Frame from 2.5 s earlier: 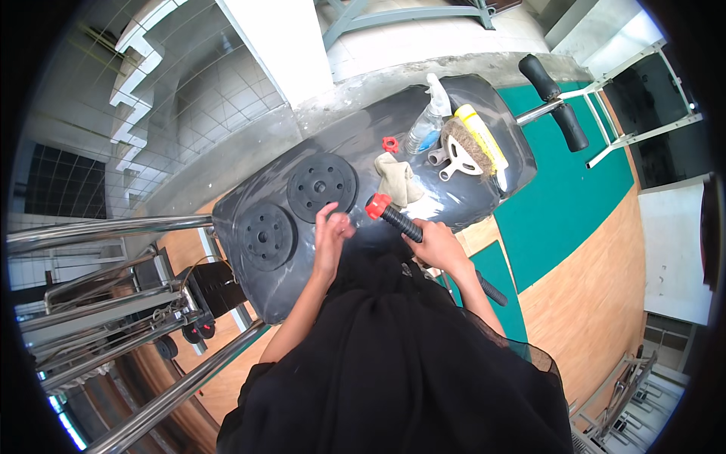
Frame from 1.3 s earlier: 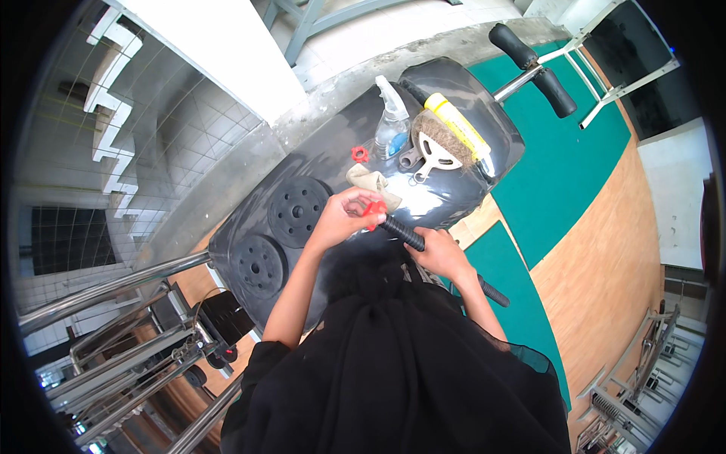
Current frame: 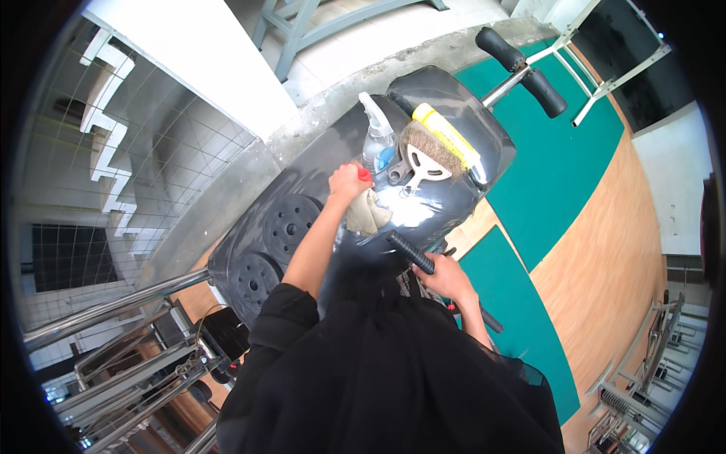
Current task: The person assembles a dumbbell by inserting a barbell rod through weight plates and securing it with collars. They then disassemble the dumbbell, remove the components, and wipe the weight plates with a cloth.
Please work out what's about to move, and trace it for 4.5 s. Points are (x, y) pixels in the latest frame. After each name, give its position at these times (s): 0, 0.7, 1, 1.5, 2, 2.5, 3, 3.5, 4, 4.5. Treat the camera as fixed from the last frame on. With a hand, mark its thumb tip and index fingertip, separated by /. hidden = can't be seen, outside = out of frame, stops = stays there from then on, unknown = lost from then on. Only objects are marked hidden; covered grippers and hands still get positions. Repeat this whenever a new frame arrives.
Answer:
black threaded dumbbell rod with red grip: (447, 284) (413, 274) (387, 288) (385, 285) (369, 277) (335, 277) (331, 271) (328, 278) (324, 286) (310, 287)
black round weight plate: (256, 280) (256, 280) (259, 279) (255, 300) (290, 303) (288, 299) (288, 300) (294, 301) (287, 299) (269, 287)
left hand: (373, 186)/(360, 171) (291, 294)/(269, 287) (302, 284)/(259, 270) (264, 302)/(249, 283) (295, 314)/(285, 297) (311, 310)/(281, 295) (310, 310)/(282, 302) (328, 316)/(290, 298) (314, 323)/(283, 296) (274, 313)/(266, 283)
right hand: (417, 269)/(423, 267) (378, 266)/(397, 265) (345, 292)/(366, 292) (340, 280)/(362, 284) (316, 292)/(339, 283) (322, 297)/(307, 280) (338, 280)/(327, 265) (327, 292)/(325, 273) (324, 298)/(318, 284) (295, 291)/(299, 279)

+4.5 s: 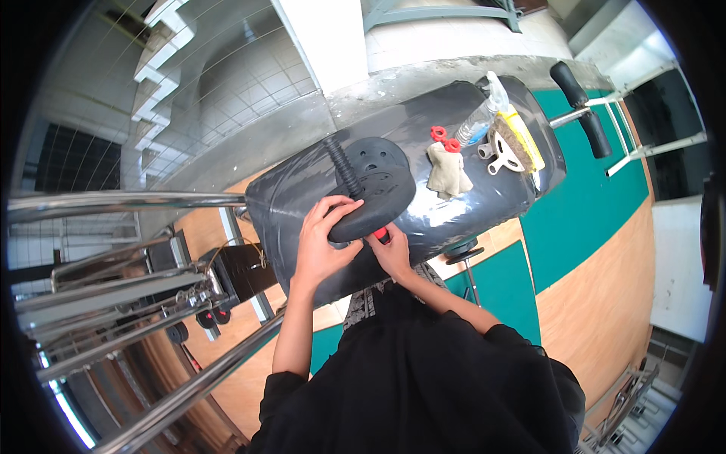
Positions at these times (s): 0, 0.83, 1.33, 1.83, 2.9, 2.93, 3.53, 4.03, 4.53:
black threaded dumbbell rod with red grip: (380, 232) (362, 252) (360, 256) (369, 256) (387, 221) (387, 219) (389, 209) stops
black round weight plate: (372, 207) (401, 228) (389, 229) (388, 228) (381, 232) (382, 232) (383, 227) stops
red screw collar: (438, 134) (438, 134) (438, 134) (438, 134) (438, 137) (435, 136) (402, 153) (400, 171) (403, 168)
left hand: (355, 241)/(360, 205) (384, 235)/(400, 219) (374, 229)/(367, 204) (374, 232)/(356, 207) (398, 252)/(388, 240) (399, 251)/(388, 238) (403, 242)/(387, 228) (401, 236)/(370, 219) (404, 230)/(366, 214)
right hand: (364, 232)/(369, 221) (351, 249)/(367, 251) (346, 255)/(365, 251) (358, 259)/(377, 251) (444, 146)/(442, 134) (441, 142)/(438, 130) (402, 154)/(397, 142) (403, 173)/(396, 167) (409, 157)/(397, 163)

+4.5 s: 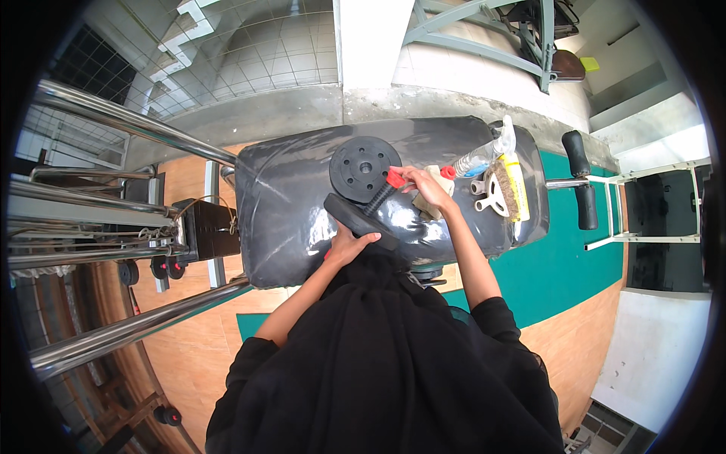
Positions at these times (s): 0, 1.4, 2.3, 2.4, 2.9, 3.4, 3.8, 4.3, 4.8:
red screw collar: (396, 178) (403, 176) (391, 174) (390, 173) (390, 178) (388, 181) (380, 182) (384, 187) (386, 189)
left hand: (378, 236)/(346, 211) (375, 233)/(346, 212) (372, 227)/(335, 204) (372, 226)/(336, 205) (371, 226)/(333, 204) (371, 226)/(332, 206) (367, 227)/(336, 210) (368, 237)/(339, 208) (369, 241)/(343, 210)
right hand: (405, 170)/(392, 172) (400, 180)/(401, 170) (395, 173)/(388, 163) (396, 175)/(387, 165) (408, 162)/(403, 163) (415, 164)/(413, 165) (403, 161)/(405, 165) (392, 182)/(390, 171) (384, 185)/(384, 185)

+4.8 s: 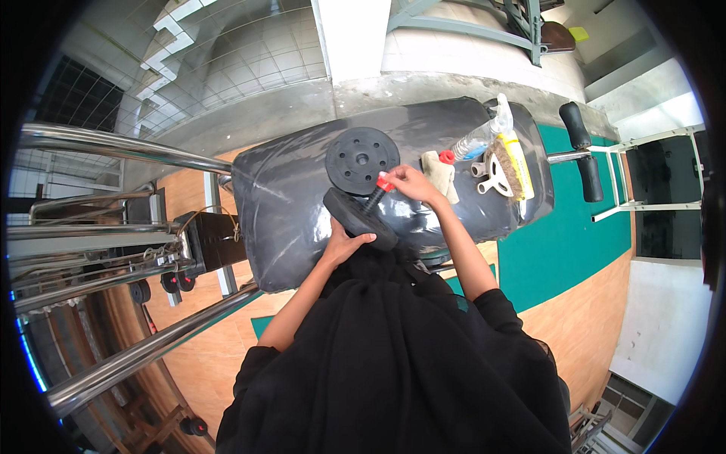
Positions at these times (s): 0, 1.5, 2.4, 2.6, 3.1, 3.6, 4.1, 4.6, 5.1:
black threaded dumbbell rod with red grip: (370, 205) (371, 206) (377, 191) (376, 192) (374, 193) (373, 192) (375, 192) stops
red screw collar: (385, 182) (382, 190) (373, 199) (371, 200) (367, 204) (365, 203) (363, 204) (366, 208) (368, 208)
right hand: (382, 177)/(383, 176) (408, 164)/(408, 168) (409, 172)/(397, 178) (406, 176)/(400, 181) (384, 192)/(392, 187) (373, 199)/(386, 180) (368, 203)/(381, 181) (362, 202)/(384, 191) (366, 206)/(384, 189)

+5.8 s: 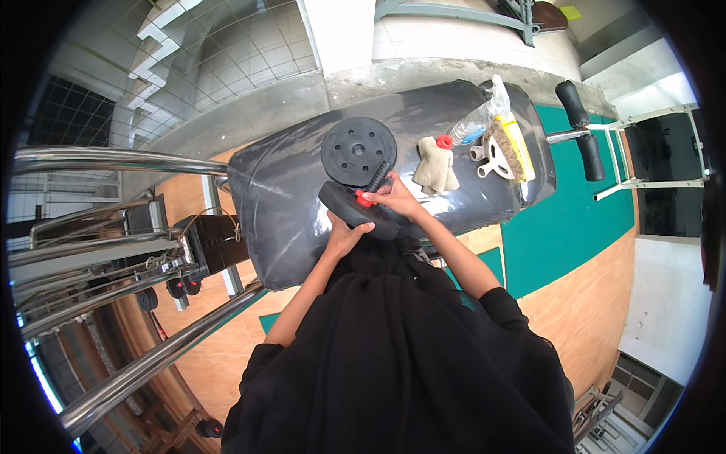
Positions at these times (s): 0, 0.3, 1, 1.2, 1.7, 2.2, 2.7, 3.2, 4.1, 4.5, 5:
black threaded dumbbell rod with red grip: (374, 184) (372, 186) (366, 185) (332, 241) (333, 240) (361, 192) (364, 190) (367, 188) (376, 187) (382, 190) (386, 194)
black round weight plate: (358, 210) (357, 210) (350, 210) (347, 212) (347, 209) (347, 212) (350, 212) (352, 214) (360, 213) (367, 214) (372, 217)
left hand: (372, 225)/(350, 198) (371, 225)/(350, 198) (357, 223)/(346, 205) (350, 225)/(345, 211) (345, 220)/(342, 211) (346, 225)/(344, 216) (356, 227)/(353, 213) (364, 229)/(356, 208) (376, 233)/(362, 202) (389, 241)/(369, 206) (396, 244)/(371, 205)
right hand: (364, 196)/(381, 175) (368, 199)/(372, 174) (371, 207)/(359, 175) (366, 210)/(352, 191) (358, 207)/(359, 199) (361, 204)/(352, 193) (360, 204)/(362, 200) (361, 199)/(363, 199) (365, 198)/(365, 192) (370, 199)/(381, 202) (373, 198)/(387, 208)

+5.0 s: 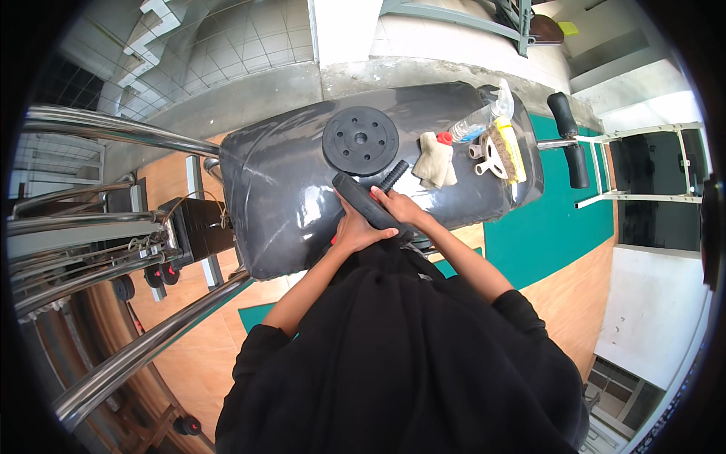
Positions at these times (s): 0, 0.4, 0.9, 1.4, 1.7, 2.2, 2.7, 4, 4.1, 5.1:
black threaded dumbbell rod with red grip: (386, 184) (387, 188) (384, 188) (361, 218) (356, 177) (376, 187) (352, 195) (338, 180) stops
black round weight plate: (370, 207) (368, 208) (363, 207) (373, 201) (368, 133) (329, 175) (315, 179) (298, 188) (298, 188) (297, 182)
black round weight plate: (361, 140) (361, 140) (361, 140) (361, 140) (361, 140) (361, 140) (361, 140) (429, 160) (429, 161) (404, 165)
red screw collar: (375, 193) (377, 197) (373, 196) (382, 191) (381, 112) (334, 149) (300, 179) hidden hidden hidden
left hand: (394, 234)/(369, 195) (390, 237)/(373, 202) (384, 238)/(373, 206) (386, 232)/(330, 177) (374, 167)/(313, 120) (335, 198)/(303, 156) (316, 204)/(298, 181) (307, 202)/(279, 194) (306, 202)/(278, 194) (311, 215)/(280, 185)
right hand: (372, 187)/(383, 199) (378, 201)/(386, 206) (376, 199)/(385, 204) (385, 229)/(391, 201) (409, 165)/(401, 130) (355, 158)/(320, 161) (339, 171)/(309, 142) (454, 157)/(446, 157) (455, 158)/(447, 158) (401, 176)/(417, 164)

